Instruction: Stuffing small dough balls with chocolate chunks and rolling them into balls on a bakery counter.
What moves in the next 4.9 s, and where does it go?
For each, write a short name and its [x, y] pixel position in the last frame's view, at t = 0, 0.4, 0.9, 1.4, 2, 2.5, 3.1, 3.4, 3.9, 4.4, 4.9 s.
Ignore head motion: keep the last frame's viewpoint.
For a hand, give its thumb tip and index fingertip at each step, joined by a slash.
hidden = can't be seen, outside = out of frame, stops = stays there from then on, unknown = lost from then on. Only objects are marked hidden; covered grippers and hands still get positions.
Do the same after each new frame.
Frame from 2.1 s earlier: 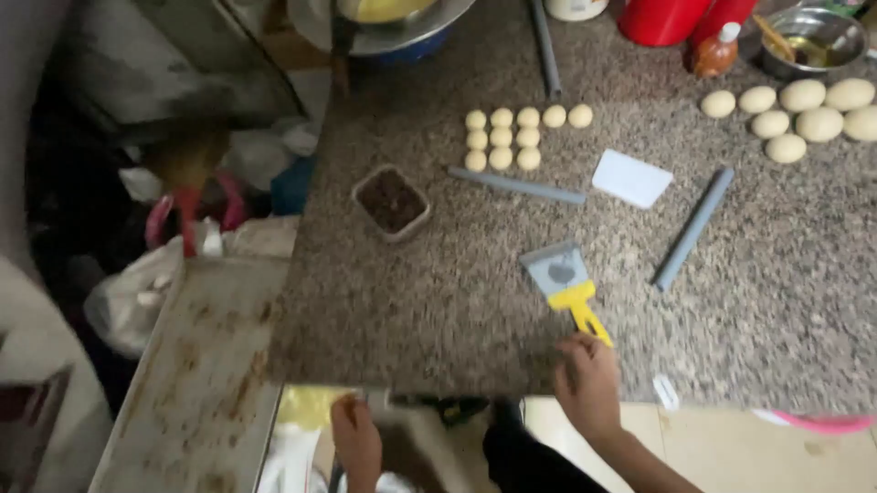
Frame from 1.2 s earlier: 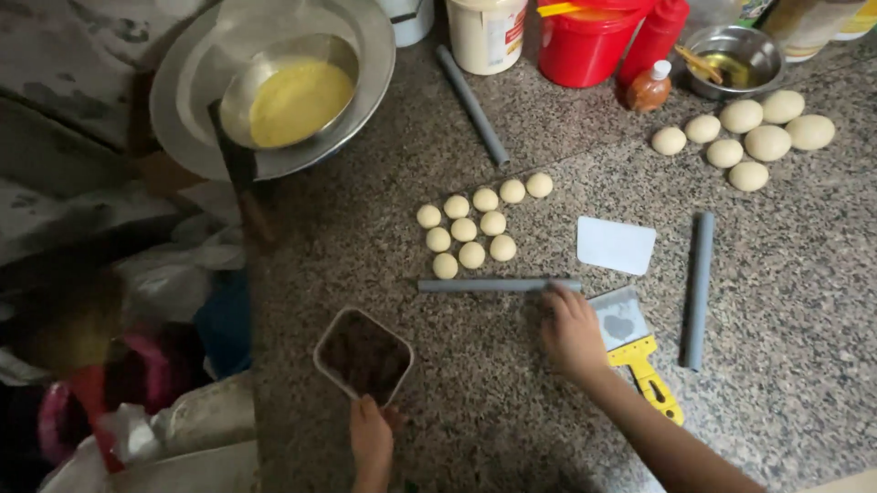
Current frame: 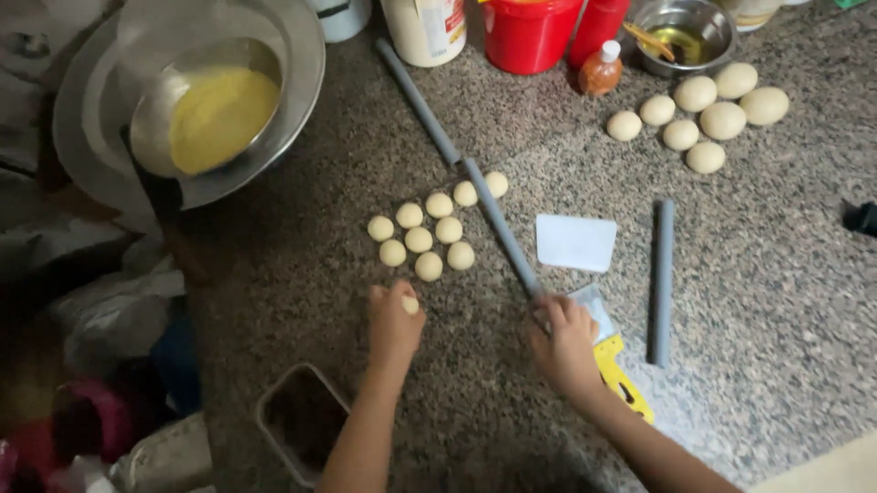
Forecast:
plastic tub of chocolate chunks: [307, 422] [307, 422] [307, 422] [412, 389] [561, 457] stops
small dough ball: [408, 304] outside hidden hidden outside [458, 480] outside outside outside outside [487, 491]
dark chocolate chunk: hidden hidden hidden hidden hidden hidden hidden [543, 484] outside outside [488, 492]
left hand: [418, 314]/[412, 304] outside [484, 469]/[427, 436] [452, 480]/[434, 446] outside [464, 492]/[442, 453] outside/[477, 487] [492, 488]/[486, 467] outside/[496, 476] outside/[470, 472] [451, 475]/[476, 468]
right hand: [529, 330]/[537, 310] [538, 451]/[527, 440] [368, 429]/[379, 398] [473, 398]/[474, 408] [629, 467]/[616, 435] [554, 473]/[557, 456] [529, 466]/[535, 445] outside/[548, 476] outside/[547, 486] [517, 427]/[528, 408] [507, 450]/[518, 435]

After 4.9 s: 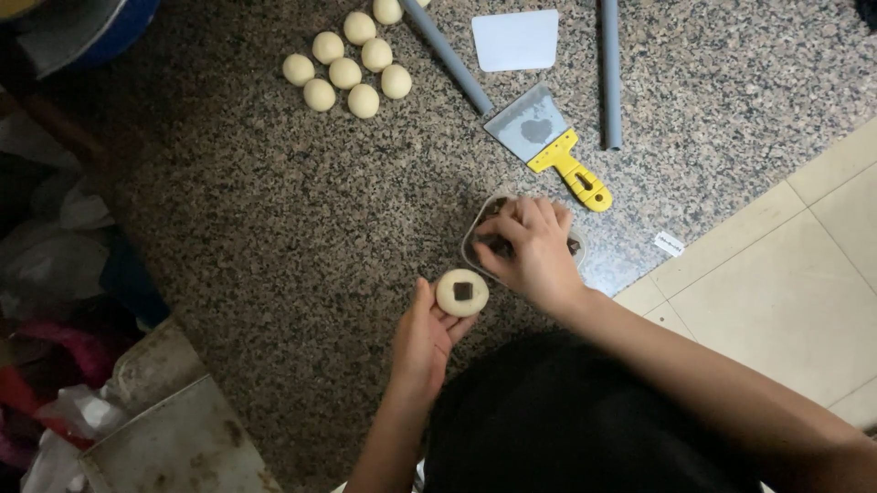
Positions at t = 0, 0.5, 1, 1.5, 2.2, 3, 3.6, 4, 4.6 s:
small dough ball: [462, 292] [466, 279] [470, 278] [474, 295] [477, 306] [473, 320] [472, 316] [479, 297] [481, 309]
left hand: [423, 279]/[450, 278] [453, 274]/[452, 262] [472, 283]/[458, 260] [462, 296]/[462, 269] [483, 314]/[475, 277] [477, 321]/[457, 246] [467, 331]/[444, 247] [456, 290]/[478, 272] [451, 267]/[488, 315]
right hand: [474, 250]/[483, 234] [478, 299]/[486, 283] [476, 296]/[481, 275] [491, 320]/[486, 271] [489, 344]/[495, 269] [479, 334]/[479, 322] [476, 329]/[481, 323] [476, 309]/[471, 263] [484, 308]/[484, 296]

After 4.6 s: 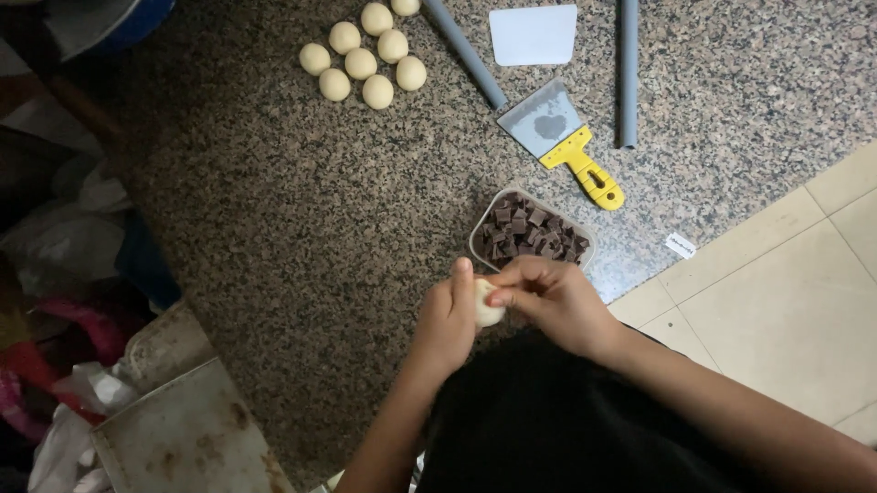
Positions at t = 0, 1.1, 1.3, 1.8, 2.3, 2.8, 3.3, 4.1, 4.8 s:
small dough ball: [485, 303] [459, 350] [465, 357] [278, 294] [273, 305] stops
small dough ball: [377, 92] [377, 92] [377, 92] [377, 92] [377, 92] [385, 192] [385, 243] [385, 322] [410, 321]
left hand: [457, 261]/[493, 310] [456, 257]/[486, 340] [488, 298]/[477, 372] [280, 275]/[264, 288] [376, 131]/[357, 100] [398, 204]/[391, 189] [400, 277]/[364, 257] [381, 311]/[369, 293] [442, 344]/[437, 325]
right hand: [488, 303]/[488, 291] [465, 372]/[469, 343] [461, 372]/[475, 324] [509, 265]/[522, 262] [577, 224]/[583, 229] [574, 237]/[582, 239] [582, 226]/[585, 224] [602, 255]/[604, 254] [580, 265]/[582, 262]

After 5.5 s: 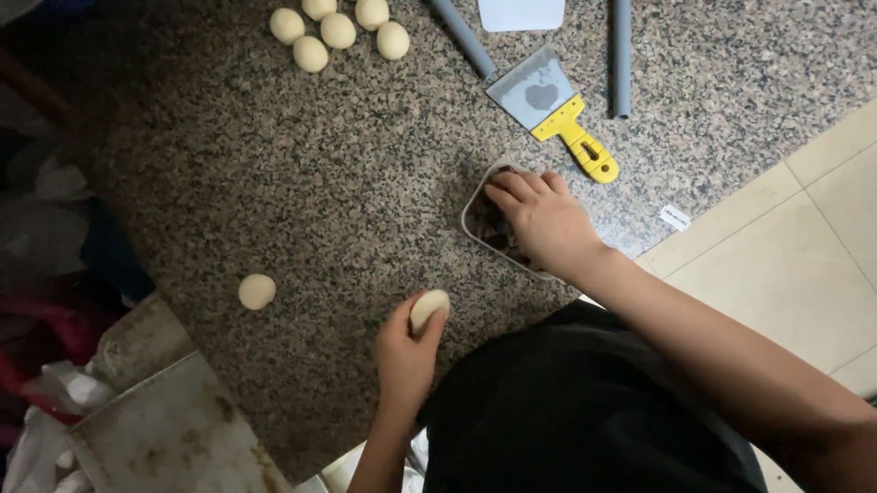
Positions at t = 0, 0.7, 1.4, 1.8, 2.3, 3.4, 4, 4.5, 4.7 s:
small dough ball: [429, 311] [463, 269] [503, 235] [504, 237] [515, 235] [503, 257] [498, 263] [492, 267] [493, 273]
dark chocolate chunks: hidden hidden [523, 236] [513, 238] [515, 237] [500, 259] [499, 264] [507, 251] [510, 246]
left hand: [442, 309]/[423, 296] [468, 267]/[455, 257] [503, 228]/[495, 210] [498, 237]/[491, 213] [494, 229]/[497, 210] [499, 256]/[494, 228] [498, 261]/[497, 224] [491, 264]/[478, 202] [491, 275]/[477, 207]
right hand: [508, 217]/[492, 191] [512, 219]/[505, 198] [513, 251]/[513, 212] [528, 238]/[526, 212] [521, 236]/[519, 224] [523, 277]/[521, 231] [513, 267]/[515, 259] [500, 280]/[505, 267] [499, 292]/[506, 283]

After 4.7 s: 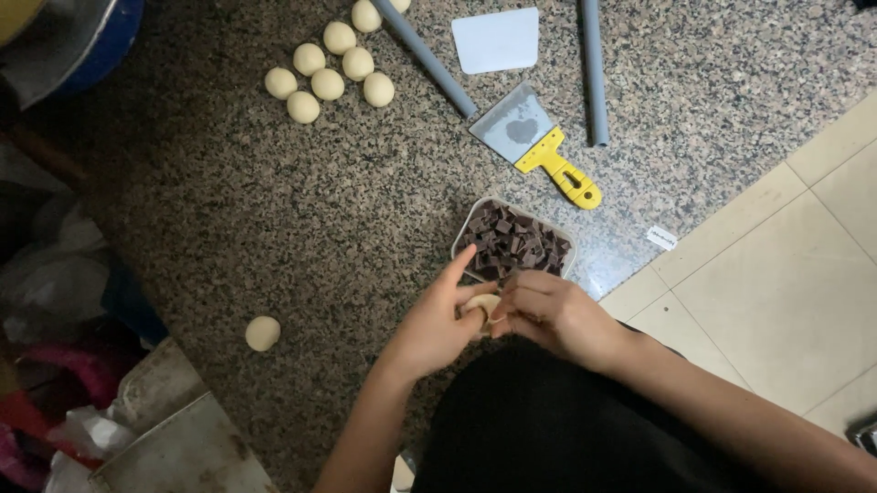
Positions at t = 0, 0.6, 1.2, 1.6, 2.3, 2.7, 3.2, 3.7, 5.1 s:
small dough ball: [482, 311] [502, 272] [493, 293] [481, 311] [477, 376] [308, 287] [304, 298] stops
small dough ball: [303, 107] [303, 107] [303, 107] [303, 107] [303, 107] [303, 107] [303, 107] [338, 170] [397, 322]
dark chocolate chunks: [499, 282] [507, 266] hidden hidden hidden hidden hidden hidden hidden
left hand: [480, 314]/[466, 246] [484, 283]/[491, 249] [477, 273]/[511, 296] [461, 267]/[501, 326] [497, 302]/[497, 373] [325, 275]/[310, 277] [324, 163]/[296, 136] [353, 176]/[336, 159] [399, 330]/[389, 318]
right hand: [491, 327]/[497, 318] [503, 295]/[513, 248] [510, 292]/[492, 279] [495, 307]/[481, 293] [477, 354]/[486, 302] [469, 293]/[482, 279] [520, 260]/[531, 259] [568, 248]/[581, 250] [542, 257]/[540, 230]

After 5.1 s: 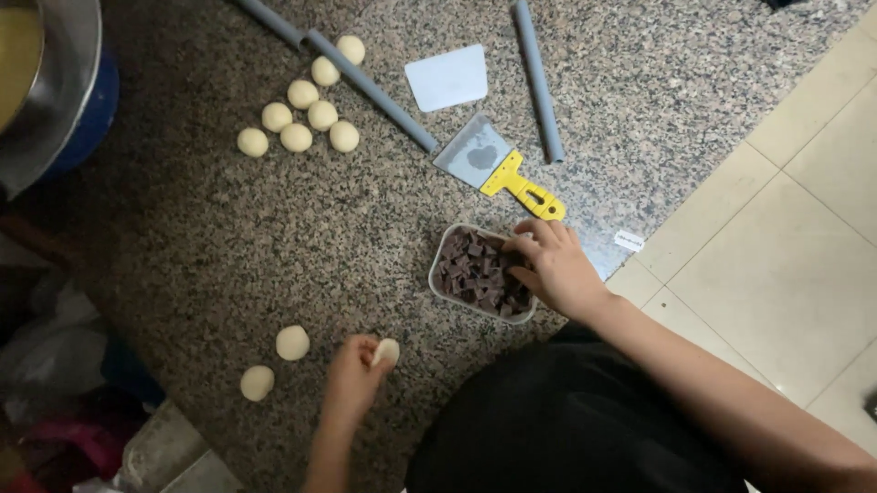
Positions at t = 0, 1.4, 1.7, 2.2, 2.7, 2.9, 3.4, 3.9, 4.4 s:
small dough ball: [385, 355] [473, 313] [480, 316] [467, 322] [454, 333] [462, 324] [469, 325] [465, 328] [463, 332]
dark chocolate chunk: hidden [510, 277] [494, 295] [470, 321] [451, 331] [461, 322] [470, 325] [469, 324] hidden
left hand: [389, 362]/[378, 351] [461, 297]/[468, 289] [476, 305]/[476, 292] [461, 313]/[463, 298] [423, 320]/[450, 307] [431, 313]/[460, 301] [445, 312]/[466, 295] [444, 315]/[461, 296] [468, 329]/[463, 301]
right hand: [513, 274]/[507, 249] [508, 280]/[510, 268] [487, 322]/[491, 307] [496, 287]/[499, 277] [485, 279]/[488, 263] [475, 321]/[482, 298] [472, 335]/[469, 319] [474, 323]/[470, 308] [473, 336]/[463, 317]

